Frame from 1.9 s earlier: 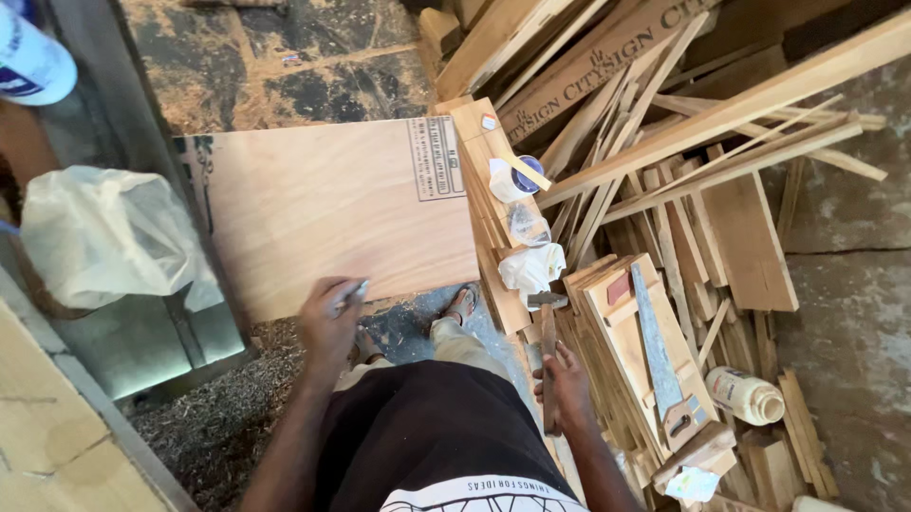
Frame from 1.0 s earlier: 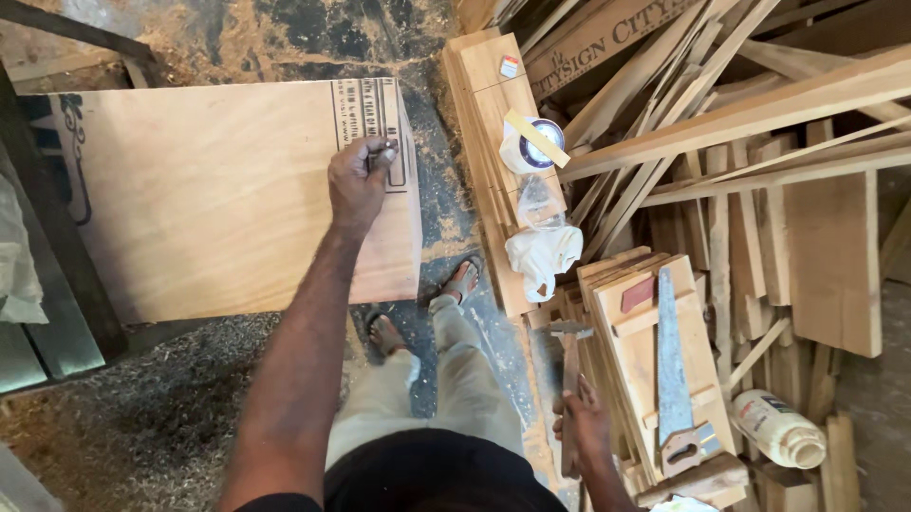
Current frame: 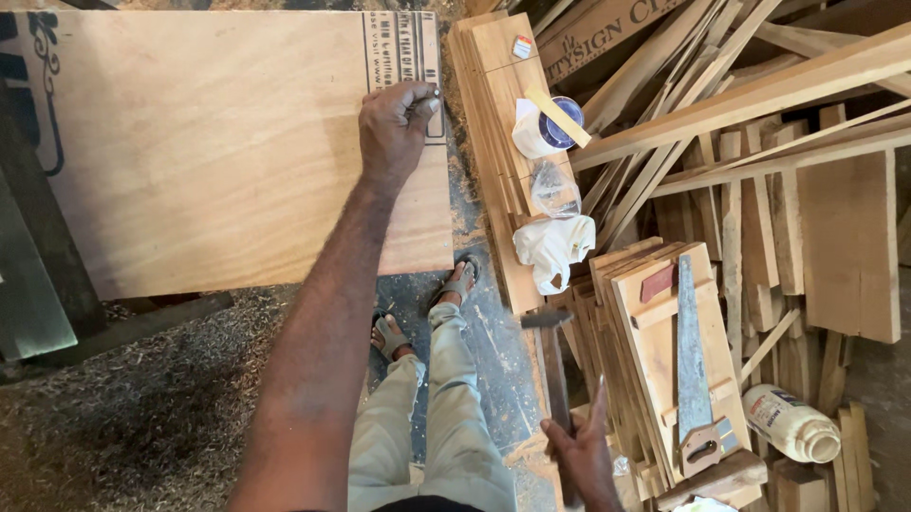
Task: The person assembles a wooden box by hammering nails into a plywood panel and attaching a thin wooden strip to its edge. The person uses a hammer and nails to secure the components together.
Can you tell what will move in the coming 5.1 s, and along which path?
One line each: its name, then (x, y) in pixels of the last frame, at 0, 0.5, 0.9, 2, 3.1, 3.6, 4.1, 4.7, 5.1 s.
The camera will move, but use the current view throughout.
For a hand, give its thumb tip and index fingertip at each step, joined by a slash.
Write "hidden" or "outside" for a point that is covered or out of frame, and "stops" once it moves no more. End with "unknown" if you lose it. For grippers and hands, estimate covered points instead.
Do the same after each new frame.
hammer with wooden handle: (555, 377) (518, 383) (523, 369) (523, 130) (561, 77) (532, 115) (490, 128) (478, 129) (475, 135)
left hand: (440, 98)/(433, 94) (441, 100)/(436, 93) (442, 102)/(437, 95) (434, 110)/(435, 99) (430, 113)/(432, 98) (426, 112)/(430, 103) (425, 102)/(427, 92) (447, 162)/(348, 107) (447, 167)/(354, 112)
right hand: (547, 423)/(602, 387) (513, 427)/(527, 397) (515, 414)/(528, 386) (509, 200)/(544, 154) (540, 169)/(578, 113) (516, 190)/(538, 146) (514, 194)/(539, 153) (514, 199)/(528, 153) (504, 193)/(521, 144)

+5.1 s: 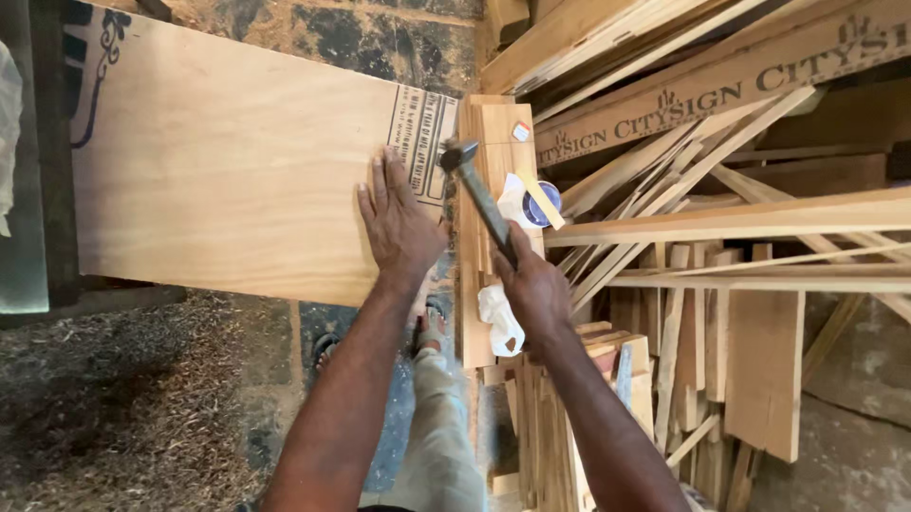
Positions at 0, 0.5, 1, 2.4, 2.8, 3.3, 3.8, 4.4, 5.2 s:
hammer with wooden handle: (484, 203) (508, 184) (506, 176) (539, 152) (525, 154) (540, 146) (448, 161) (420, 140) (475, 169)
left hand: (452, 222)/(390, 159) (462, 226)/(405, 156) (458, 223)/(400, 152) (512, 261)/(501, 247) (486, 196)/(449, 174) (454, 187)/(434, 196) (464, 186)/(439, 191) (459, 189)/(438, 191) (456, 188)/(432, 189)
right hand: (496, 255)/(518, 219) (525, 233)/(538, 195) (529, 230)/(540, 194) (562, 213)/(567, 176) (557, 218)/(564, 173) (566, 214)/(573, 172) (546, 185)/(501, 141) (499, 148)/(451, 127) (555, 184)/(504, 149)

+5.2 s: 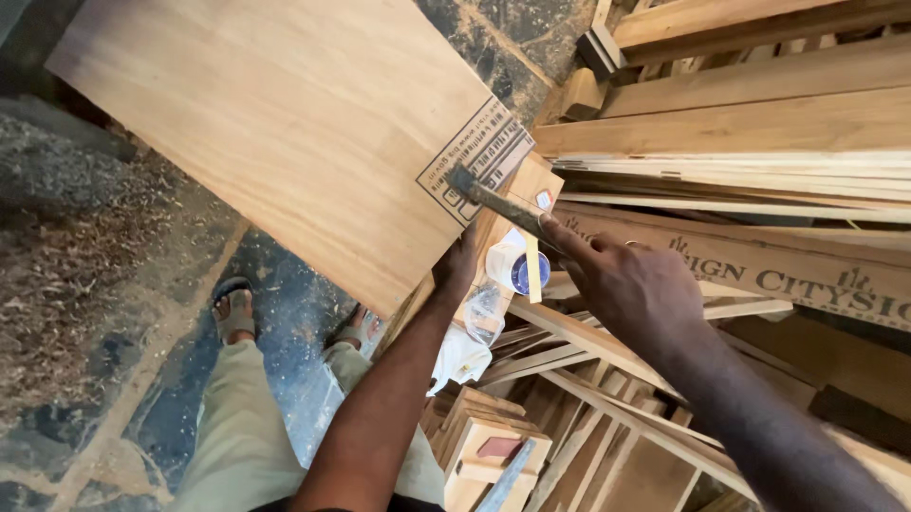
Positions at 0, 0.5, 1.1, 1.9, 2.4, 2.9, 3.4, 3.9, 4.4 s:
hammer with wooden handle: (512, 213) (517, 234) (537, 229) (521, 218) (550, 226) (593, 236) (706, 288) (731, 382) (631, 296)
left hand: (467, 216)/(444, 202) (466, 216)/(446, 204) (469, 217)/(446, 204) (470, 227)/(451, 213) (471, 227)/(454, 210) (467, 234)/(450, 217) (465, 238)/(456, 221) (463, 240)/(453, 227) (459, 242)/(448, 226)
right hand: (574, 274)/(549, 213) (531, 294)/(544, 269) (538, 294)/(560, 267) (528, 294)/(544, 266) (549, 297)/(571, 268) (559, 318)/(586, 297) (592, 323)/(597, 316) (599, 339)/(615, 324) (563, 309)/(566, 294)

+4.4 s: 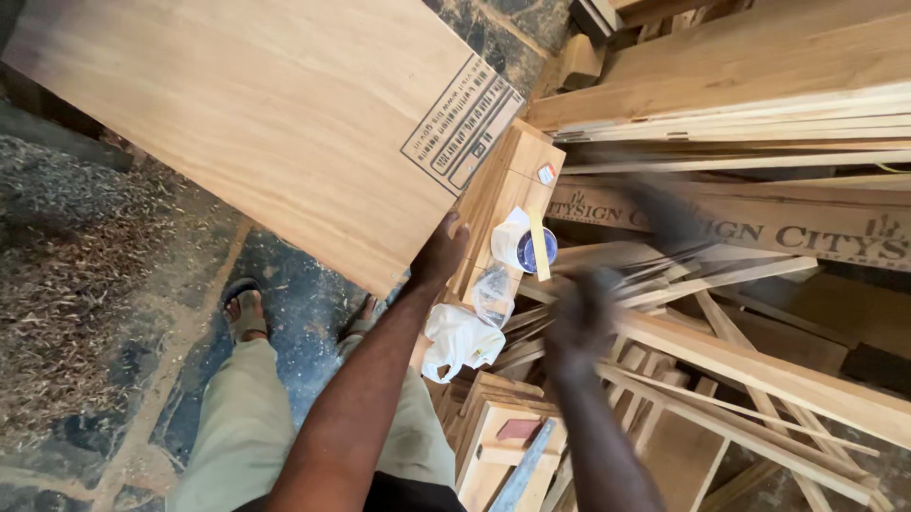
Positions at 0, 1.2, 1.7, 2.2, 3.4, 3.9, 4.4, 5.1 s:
hammer with wooden handle: (633, 256) (526, 425) (501, 423) (504, 432) (493, 436) (497, 435) (500, 434) (520, 452)
plywood box with printed stamp: (270, 114) (326, 113) (329, 117) (330, 121) (316, 111) (318, 119) (307, 111) (292, 103)
left hand: (461, 231)/(450, 217) (479, 234)/(464, 202) (466, 192)/(462, 144) (457, 204)/(464, 142) (462, 189)/(474, 127) (468, 190)/(470, 125) (465, 193)/(471, 126) (415, 297)/(417, 222)
right hand: (565, 280)/(566, 264) (512, 446)/(530, 430) (483, 446)/(499, 435) (490, 446)/(504, 438) (482, 449)/(494, 441) (486, 448)/(497, 441) (488, 447)/(501, 443) (503, 466)/(518, 454)

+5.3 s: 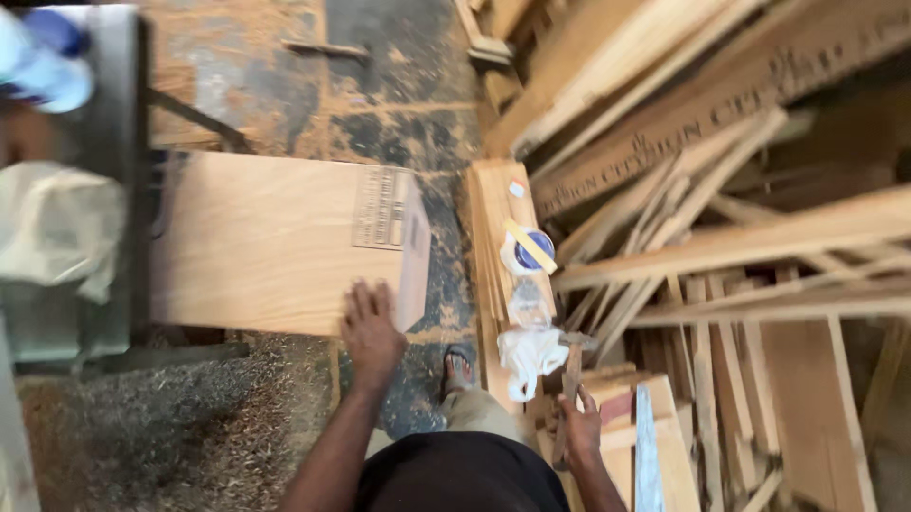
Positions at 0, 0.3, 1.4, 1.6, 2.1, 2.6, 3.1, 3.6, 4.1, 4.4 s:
hammer with wooden handle: (572, 378) (558, 408) outside outside outside outside outside outside outside outside
plywood box with printed stamp: (278, 245) (332, 219) stops
small metal nail: hidden hidden outside (189, 344) (424, 233) (447, 221) (448, 222) (450, 228) stops
left hand: (389, 331)/(379, 279) (308, 345)/(309, 336) outside (195, 347)/(188, 322) (425, 242)/(424, 235) (447, 227)/(447, 221) (445, 226)/(446, 221) (448, 231)/(449, 227) stops
right hand: (562, 396)/(575, 382) (520, 392)/(530, 370) outside outside outside outside outside outside outside outside

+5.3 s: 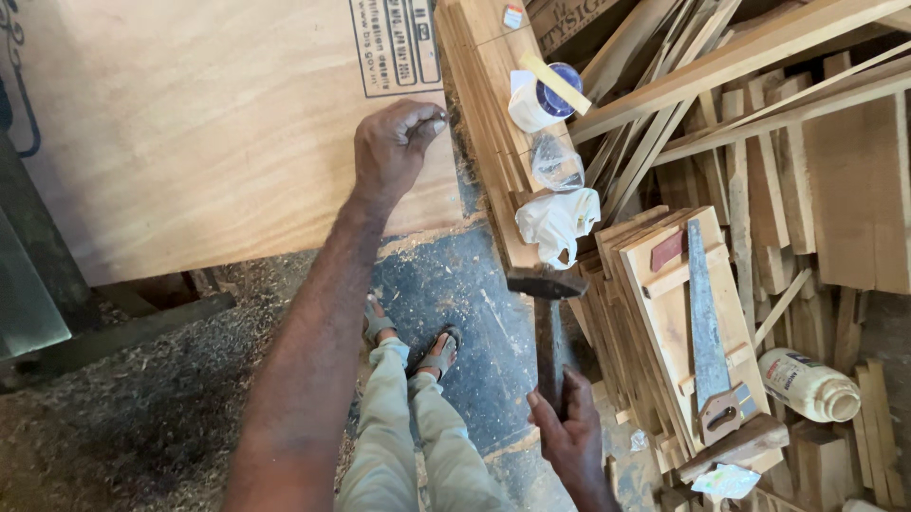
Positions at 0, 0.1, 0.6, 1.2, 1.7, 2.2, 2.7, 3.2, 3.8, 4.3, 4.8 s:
hammer with wooden handle: (549, 348) (545, 336) (540, 318) (491, 166) (571, 124) (566, 152) (488, 163) (510, 146) (598, 135) (486, 164) (496, 154)
left hand: (443, 122)/(442, 113) (443, 121)/(441, 112) (442, 121)/(438, 109) (434, 119)/(438, 112) (430, 122)/(433, 114) (429, 126)/(434, 116) (427, 121)/(430, 113) (425, 116)/(427, 108) (420, 118)/(428, 112) (426, 124)/(432, 117) (430, 127)/(434, 125)
right hand: (533, 400)/(552, 372) (531, 392)/(550, 361) (528, 377)/(548, 343) (505, 237)/(532, 189) (547, 211)/(598, 168) (535, 214)/(579, 173) (500, 225)/(527, 173) (524, 231)/(552, 187) (546, 201)/(585, 167) (500, 223)/(518, 174) (509, 225)/(532, 183)

